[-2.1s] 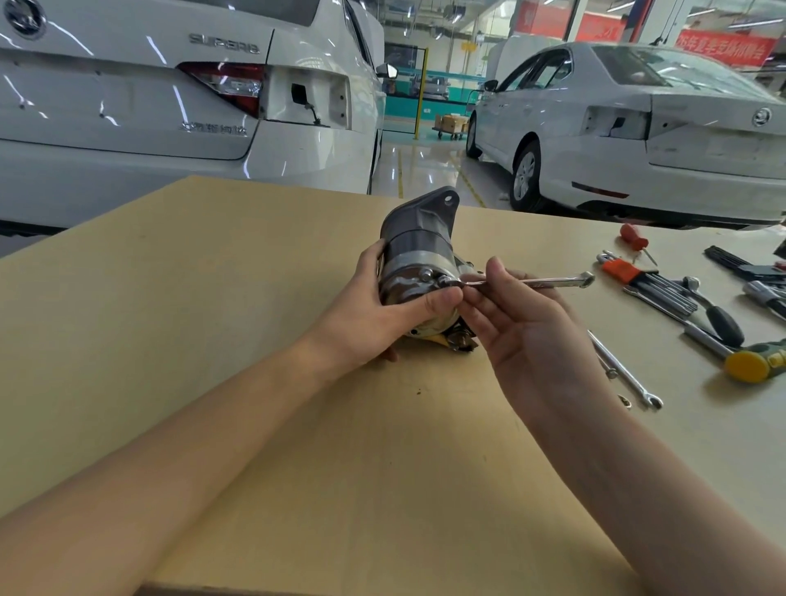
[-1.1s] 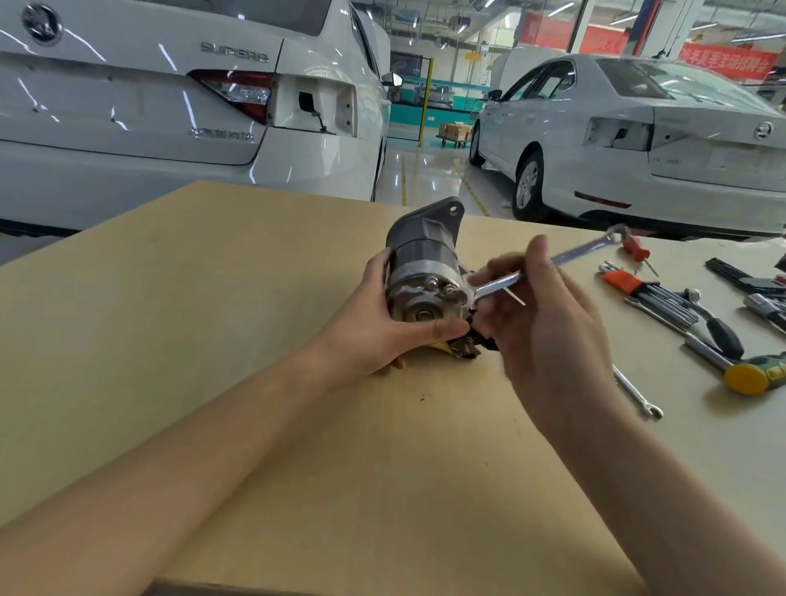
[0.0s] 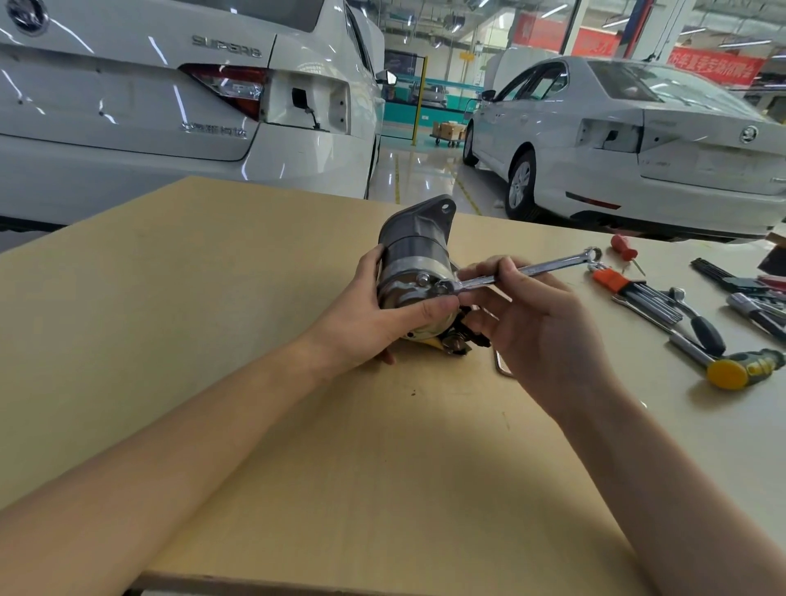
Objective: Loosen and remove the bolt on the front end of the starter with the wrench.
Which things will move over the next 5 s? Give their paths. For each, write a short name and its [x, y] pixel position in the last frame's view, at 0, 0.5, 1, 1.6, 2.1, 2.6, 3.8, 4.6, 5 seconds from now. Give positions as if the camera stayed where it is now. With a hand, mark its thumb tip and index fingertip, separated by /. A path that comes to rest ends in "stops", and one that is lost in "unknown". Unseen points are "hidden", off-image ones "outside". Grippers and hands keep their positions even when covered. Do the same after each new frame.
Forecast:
silver combination wrench: [522, 272] [521, 268] [354, 276] [514, 282] [524, 272] [454, 229] [534, 265] [349, 287] [493, 275]
grey metal starter motor: [419, 272] [419, 272] [415, 242] [419, 272] [419, 272] [411, 264] [419, 271] [409, 241] [419, 273]
left hand: [453, 307]/[392, 235] [461, 301]/[391, 236] [433, 325]/[407, 303] [461, 312]/[397, 234] [464, 301]/[388, 236] [439, 331]/[398, 267] [450, 302]/[393, 236] [416, 323]/[401, 302] [462, 311]/[401, 232]
right hand: [496, 263]/[480, 272] [494, 264]/[478, 260] [385, 277]/[370, 274] [496, 268]/[493, 277] [497, 263]/[503, 266] [425, 274]/[411, 258] [495, 266]/[508, 265] [375, 284]/[362, 277] [489, 282]/[473, 254]

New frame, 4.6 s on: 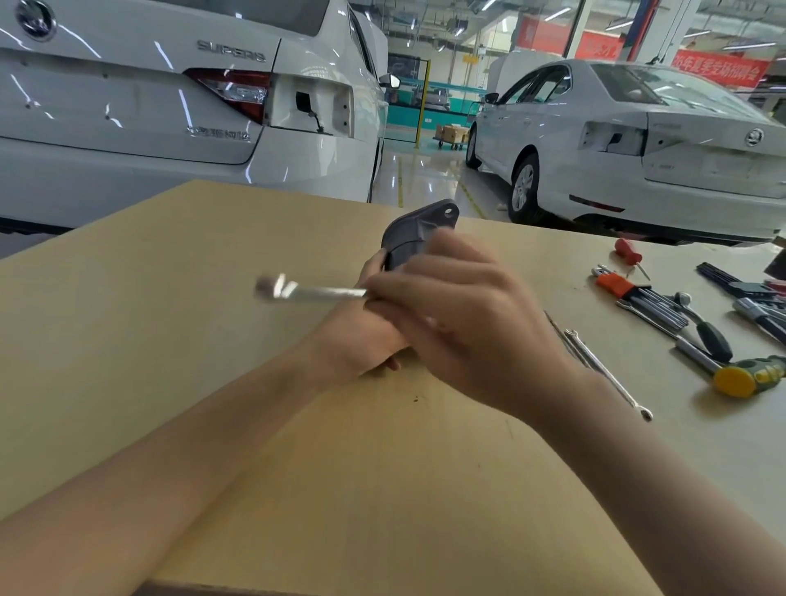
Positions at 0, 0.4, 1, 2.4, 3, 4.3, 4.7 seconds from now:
silver combination wrench: [352, 294] [498, 281] [506, 315] [454, 213] [511, 322] [358, 304] [509, 306]
grey metal starter motor: [413, 246] [423, 279] [423, 277] [421, 276] [425, 276] [421, 238] [424, 278]
left hand: [419, 328]/[404, 307] [466, 318]/[405, 237] [463, 307]/[400, 237] [473, 328]/[405, 251] [463, 303]/[398, 237] [403, 321]/[411, 337] [476, 320]/[407, 239]
right hand: [379, 291]/[366, 284] [494, 289]/[478, 260] [498, 320]/[494, 317] [447, 205]/[422, 187] [499, 314]/[506, 311] [374, 297]/[345, 291] [507, 297]/[515, 296]

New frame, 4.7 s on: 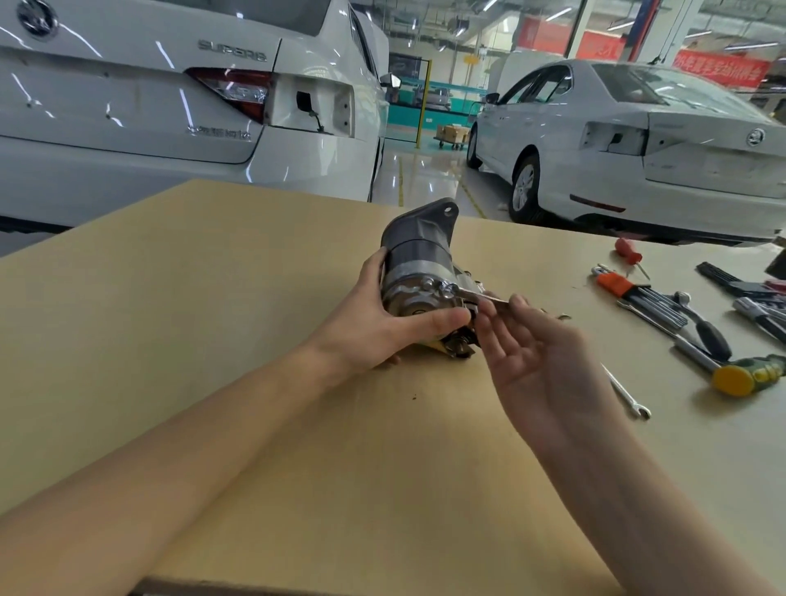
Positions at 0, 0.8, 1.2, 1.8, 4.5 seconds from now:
silver combination wrench: [506, 304] [526, 301] [349, 311] [509, 307] [356, 441]
grey metal starter motor: [422, 276] [422, 274] [419, 234] [423, 276] [421, 274]
left hand: [473, 318]/[405, 238] [456, 296]/[398, 237] [391, 335]/[395, 335] [468, 315]/[401, 236] [437, 311]/[454, 272]
right hand: [504, 295]/[512, 294] [511, 291]/[512, 288] [360, 296]/[347, 298] [506, 300]/[502, 299] [403, 370]/[378, 358]

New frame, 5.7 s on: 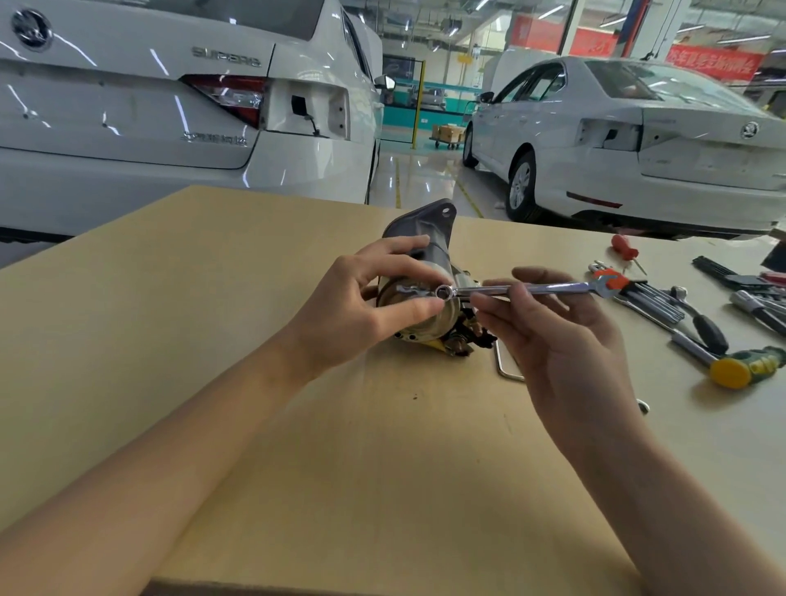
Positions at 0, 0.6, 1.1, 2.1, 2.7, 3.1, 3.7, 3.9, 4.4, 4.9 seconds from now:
silver combination wrench: [531, 289] [527, 282] [348, 302] [525, 285] [352, 285] [481, 290] [500, 325] [497, 321] [477, 329] [473, 338]
grey metal starter motor: [422, 276] [421, 276] [422, 239] [422, 276] [424, 222] [420, 276] stops
left hand: [437, 305]/[455, 282] [444, 300]/[453, 275] [383, 341]/[391, 341] [440, 297]/[451, 262] [393, 298]/[416, 280] [410, 314]/[415, 243] [451, 318]/[454, 253] [447, 306]/[452, 253] [449, 302]/[455, 253] [456, 326]/[452, 252]
right hand: [512, 287]/[513, 275] [508, 283]/[526, 274] [357, 301]/[344, 291] [530, 274]/[530, 277] [357, 278]/[333, 279] [473, 284]/[475, 286] [500, 328]/[498, 314] [500, 328]/[510, 323] [483, 338]/[478, 347] [476, 352]/[471, 352]

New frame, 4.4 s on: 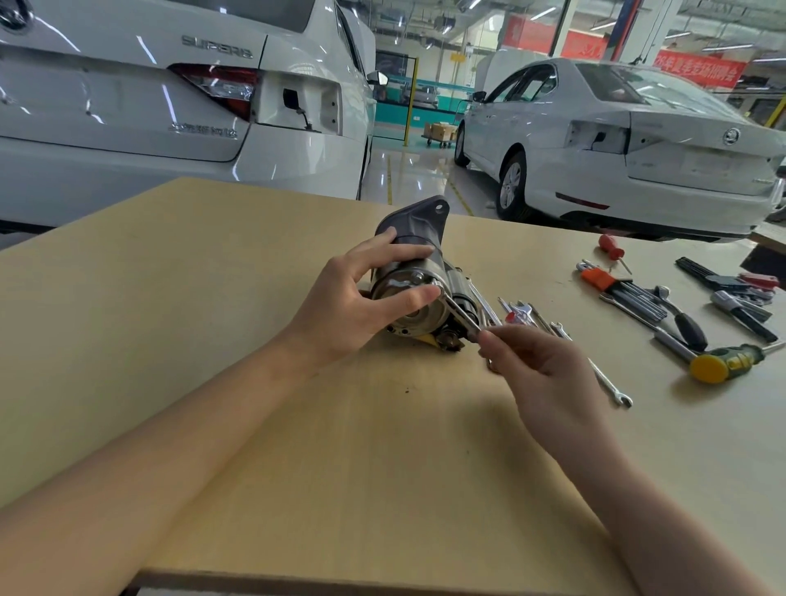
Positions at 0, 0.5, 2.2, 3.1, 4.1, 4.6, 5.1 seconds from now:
silver combination wrench: [468, 323] [464, 332] [390, 315] [469, 337] [484, 209] [388, 279] [500, 283]
grey metal starter motor: [414, 272] [414, 273] [413, 234] [414, 271] [414, 271] [411, 254] [416, 273]
left hand: [442, 296]/[447, 248] [448, 320]/[445, 247] [420, 324]/[438, 241] [444, 302]/[432, 245] [453, 299]/[434, 246] [432, 308]/[431, 243] [441, 323]/[442, 258]
right hand: [474, 333]/[469, 341] [467, 347]/[462, 346] [365, 313]/[365, 313] [463, 350]/[463, 333] [467, 210]/[461, 212] [389, 289]/[375, 303] [524, 268]/[511, 278]

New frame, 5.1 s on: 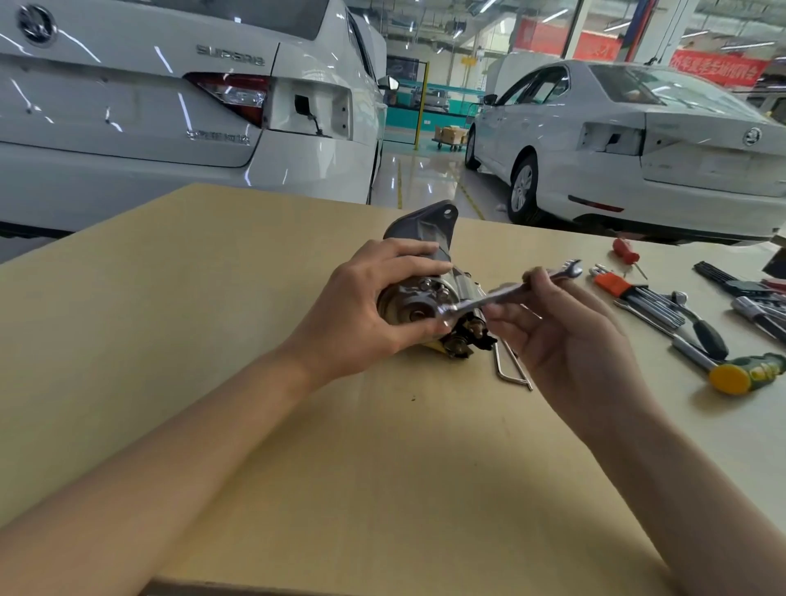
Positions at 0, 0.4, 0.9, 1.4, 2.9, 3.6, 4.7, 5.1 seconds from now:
silver combination wrench: [510, 290] [521, 311] [480, 343] [502, 222] [523, 280] [432, 324] [493, 226] [349, 344]
left hand: [449, 330]/[450, 264] [450, 306]/[451, 263] [448, 303]/[453, 261] [456, 309]/[445, 254] [453, 307]/[427, 240] [421, 337]/[413, 242] [442, 335]/[393, 232] [401, 328]/[398, 269]
right hand: [535, 275]/[521, 284] [539, 318]/[537, 323] [481, 364]/[482, 379] [479, 229]/[480, 226] [506, 279]/[503, 277] [414, 332]/[415, 330] [470, 249]/[467, 220] [375, 332]/[360, 329]

